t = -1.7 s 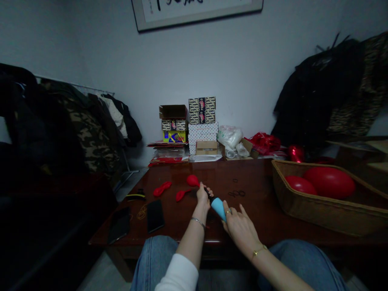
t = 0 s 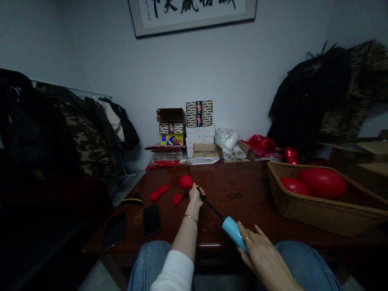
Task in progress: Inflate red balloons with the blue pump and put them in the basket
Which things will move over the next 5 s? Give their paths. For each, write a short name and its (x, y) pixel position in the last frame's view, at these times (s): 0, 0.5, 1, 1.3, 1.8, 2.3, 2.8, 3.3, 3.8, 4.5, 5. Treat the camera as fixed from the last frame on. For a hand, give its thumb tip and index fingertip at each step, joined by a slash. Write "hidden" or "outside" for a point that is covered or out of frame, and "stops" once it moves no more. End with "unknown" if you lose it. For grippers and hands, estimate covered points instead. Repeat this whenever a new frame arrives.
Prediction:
red balloon: (186, 182) (193, 184) (188, 186) (185, 184) (191, 185) (186, 184) (189, 182) (192, 185) (188, 184) (192, 185) (184, 185)
blue hand pump: (230, 226) (223, 214) (222, 220) (232, 230) (219, 213) (223, 222) (230, 225) (216, 211) (233, 231) (218, 212) (234, 232)
left hand: (195, 182)/(198, 187) (203, 186)/(206, 191) (197, 187)/(200, 192) (193, 184)/(197, 190) (201, 187)/(204, 192) (195, 185)/(197, 189) (198, 185)/(201, 189) (201, 186)/(204, 191) (196, 184)/(198, 189) (201, 187)/(204, 192) (194, 185)/(196, 189)
right hand: (243, 244)/(237, 223) (233, 227)/(228, 210) (233, 235)/(228, 216) (246, 250)/(239, 229) (230, 226)/(225, 210) (235, 239)/(229, 218) (241, 241)/(236, 221) (226, 225)/(222, 209) (245, 251)/(239, 228) (228, 226)/(223, 210) (246, 255)/(243, 230)

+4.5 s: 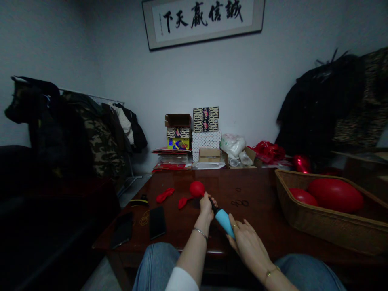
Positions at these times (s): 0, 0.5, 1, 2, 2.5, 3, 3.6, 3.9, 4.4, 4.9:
red balloon: (197, 189) (190, 189) (198, 189) (196, 189) (191, 190) (193, 186) (195, 182) (197, 181) (196, 185) (196, 186)
blue hand pump: (222, 218) (239, 239) (224, 219) (227, 223) (228, 230) (232, 232) (223, 215) (222, 215) (222, 217) (223, 218)
left hand: (206, 191)/(209, 197) (199, 189)/(201, 194) (207, 192)/(210, 197) (206, 192)/(209, 197) (201, 192)/(204, 196) unknown
right hand: (232, 233)/(228, 216) (251, 263)/(248, 237) (233, 233)/(230, 216) (238, 238)/(234, 220) (238, 247)/(234, 225) (242, 250)/(238, 228) (231, 228)/(229, 213) (229, 229)/(228, 213) (228, 229)/(228, 214) (231, 231)/(230, 216)

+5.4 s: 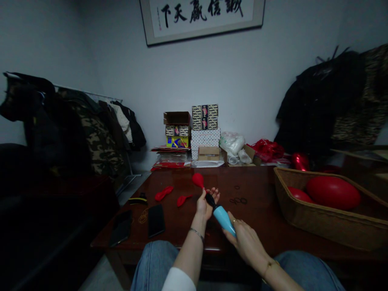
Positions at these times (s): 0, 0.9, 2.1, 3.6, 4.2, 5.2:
red balloon: (198, 179) (188, 182) (189, 182) (192, 183) (186, 183) (189, 186)
blue hand pump: (221, 215) (232, 229) (235, 233) (220, 218) (223, 226) (216, 219)
left hand: (205, 189)/(208, 191) (196, 188)/(199, 192) (196, 187)/(200, 193) (200, 191)/(204, 194) (194, 188)/(198, 192) (197, 191)/(201, 196)
right hand: (228, 229)/(228, 213) (242, 247)/(237, 226) (245, 253)/(241, 229) (229, 232)/(226, 215) (232, 243)/(229, 222) (226, 233)/(223, 216)

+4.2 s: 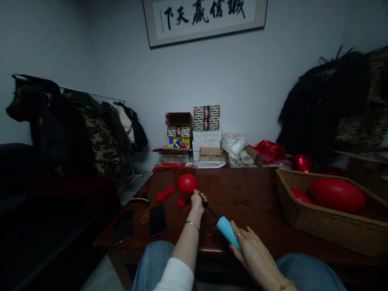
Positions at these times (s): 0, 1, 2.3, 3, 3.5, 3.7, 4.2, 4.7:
red balloon: (187, 184) (191, 187) (192, 187) (191, 185) (193, 188) (192, 185) (186, 182) (197, 180)
blue hand pump: (225, 227) (218, 220) (218, 219) (229, 229) (218, 219) (222, 226) (233, 234) (220, 217)
left hand: (196, 188)/(199, 193) (199, 192)/(203, 197) (200, 191)/(203, 196) (200, 191)/(204, 195) (201, 193)/(205, 197) (198, 192)/(202, 195) (195, 189)/(198, 193) (204, 191)/(207, 195)
right hand: (234, 244)/(230, 223) (227, 234)/(224, 217) (228, 235)/(224, 218) (239, 246)/(235, 226) (227, 234)/(224, 217) (232, 243)/(228, 223) (243, 255)/(239, 231) (228, 231)/(225, 215)

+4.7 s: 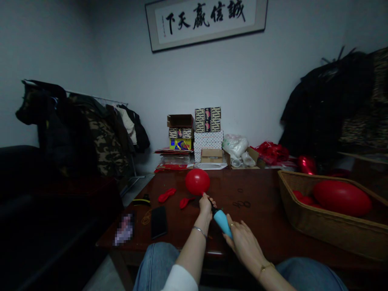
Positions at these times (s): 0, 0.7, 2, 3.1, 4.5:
blue hand pump: (221, 219) (233, 238) (231, 234) (233, 240) (232, 239)
right hand: (228, 233)/(226, 217) (242, 258)/(239, 236) (238, 254)/(235, 233) (241, 263)/(240, 240) (240, 259)/(237, 239)

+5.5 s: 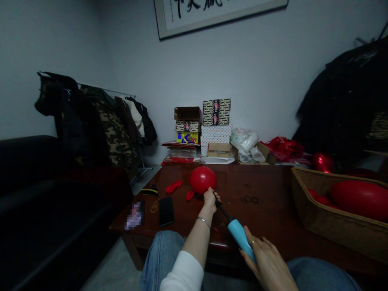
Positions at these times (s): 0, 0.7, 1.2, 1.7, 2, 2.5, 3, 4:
blue hand pump: (236, 230) (231, 218) (238, 231) (236, 225) (227, 212) (241, 235) (234, 223) (242, 233)
right hand: (245, 249)/(242, 230) (239, 232)/(238, 218) (247, 251)/(245, 231) (244, 240)/(242, 224) (236, 225)/(235, 211) (251, 256)/(248, 234) (242, 237)/(239, 223) (252, 254)/(250, 233)

